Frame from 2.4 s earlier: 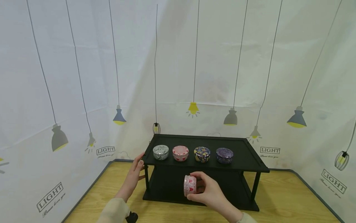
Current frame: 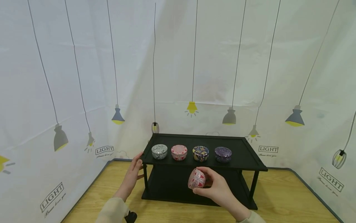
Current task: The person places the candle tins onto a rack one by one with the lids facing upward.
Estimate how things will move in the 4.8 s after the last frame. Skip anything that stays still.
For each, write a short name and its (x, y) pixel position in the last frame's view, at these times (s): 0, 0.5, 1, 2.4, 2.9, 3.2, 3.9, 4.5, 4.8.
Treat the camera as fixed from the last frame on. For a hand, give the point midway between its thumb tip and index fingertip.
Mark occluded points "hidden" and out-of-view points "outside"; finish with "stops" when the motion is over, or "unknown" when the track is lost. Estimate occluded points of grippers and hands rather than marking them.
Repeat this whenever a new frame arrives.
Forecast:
pink floral candle tin: (196, 180) (197, 181) (198, 181) (202, 179) (204, 179) (205, 179) (207, 178) (209, 177) (212, 177)
right hand: (194, 174) (194, 175) (195, 176) (200, 174) (202, 175) (203, 174) (205, 173) (206, 172) (209, 172)

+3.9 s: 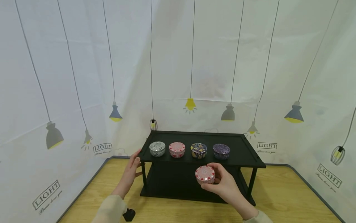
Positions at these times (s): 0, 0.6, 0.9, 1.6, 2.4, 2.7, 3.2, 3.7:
pink floral candle tin: (205, 175) (207, 175) (210, 174) (216, 172) (227, 167) (232, 165) (242, 160) (246, 155)
right hand: (203, 171) (204, 170) (207, 170) (212, 167) (223, 162) (228, 160) (238, 155) (243, 151)

